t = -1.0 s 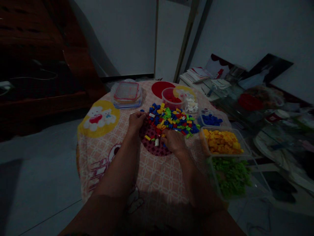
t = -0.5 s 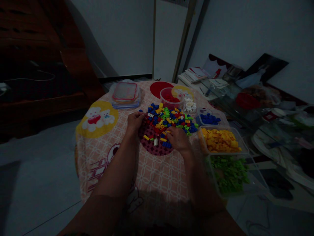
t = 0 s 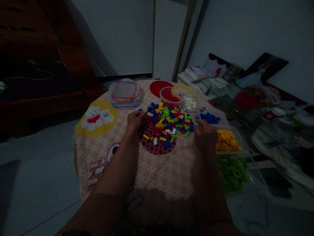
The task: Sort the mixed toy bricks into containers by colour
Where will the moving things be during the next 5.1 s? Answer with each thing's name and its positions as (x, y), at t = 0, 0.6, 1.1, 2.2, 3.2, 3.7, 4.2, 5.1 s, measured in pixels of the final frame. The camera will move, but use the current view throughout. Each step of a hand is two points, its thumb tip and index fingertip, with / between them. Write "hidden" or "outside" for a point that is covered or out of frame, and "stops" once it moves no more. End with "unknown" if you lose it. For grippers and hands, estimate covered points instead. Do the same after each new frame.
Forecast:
right hand: (196, 126)/(195, 123) (164, 134)/(165, 135) (168, 132)/(167, 133) (158, 136)/(156, 135) (152, 140)/(150, 138) (161, 134)/(160, 133) (163, 138)/(164, 140) (205, 126)/(207, 125)

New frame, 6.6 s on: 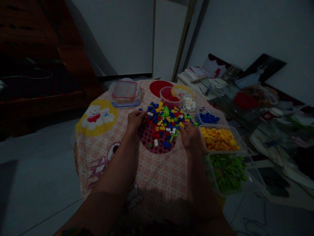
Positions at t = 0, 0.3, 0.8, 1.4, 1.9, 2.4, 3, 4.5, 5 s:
yellow toy brick: hidden hidden hidden (162, 124) (176, 119) hidden hidden hidden hidden
yellow toy brick: hidden hidden hidden (157, 129) (157, 129) (157, 129) (158, 129) (183, 122) hidden
right hand: (182, 127)/(182, 126) (207, 127)/(210, 123) (163, 124)/(162, 119) (165, 124)/(163, 122) (179, 121)/(176, 120) (184, 118)/(182, 120) (157, 130)/(157, 129) (182, 125)/(184, 123) (176, 122)/(174, 122)

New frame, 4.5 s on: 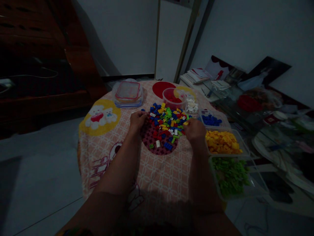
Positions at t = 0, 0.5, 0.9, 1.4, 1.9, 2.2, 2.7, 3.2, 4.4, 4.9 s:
small yellow toy brick: hidden hidden (163, 130) (165, 132) (174, 127) hidden hidden hidden hidden hidden
right hand: (185, 126)/(186, 125) (178, 123)/(176, 124) (163, 132)/(163, 128) (168, 133)/(166, 133) (176, 128)/(174, 129) (211, 126)/(208, 126) (190, 122)/(187, 122) (166, 128)/(165, 129) (208, 121)/(208, 119) (165, 130)/(164, 133)

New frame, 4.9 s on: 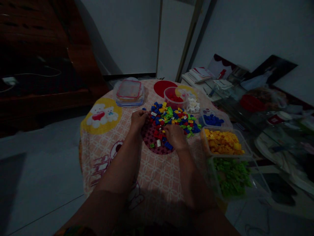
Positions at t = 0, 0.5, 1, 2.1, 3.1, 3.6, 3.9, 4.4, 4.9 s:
red toy brick: hidden hidden hidden (167, 134) (166, 135) (186, 93) hidden hidden hidden
right hand: (166, 130)/(165, 132) (170, 129)/(169, 129) (213, 125)/(212, 123) (170, 130)/(167, 128) (164, 136)/(165, 135) (182, 95)/(180, 92) (173, 111)/(170, 112) (163, 130)/(163, 130) (165, 127)/(165, 129)

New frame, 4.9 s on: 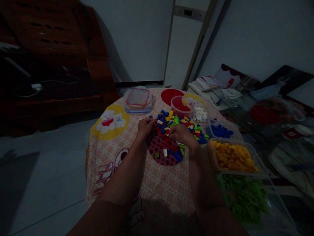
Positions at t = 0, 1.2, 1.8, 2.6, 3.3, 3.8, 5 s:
right hand: (171, 136)/(170, 138) (170, 133)/(168, 135) (160, 142)/(160, 144) (182, 119)/(181, 118) unknown

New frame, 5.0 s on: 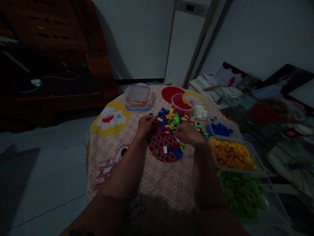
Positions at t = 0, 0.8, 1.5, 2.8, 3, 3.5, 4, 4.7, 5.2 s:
red toy brick: (170, 149) (180, 126) (189, 105) hidden hidden hidden hidden hidden hidden

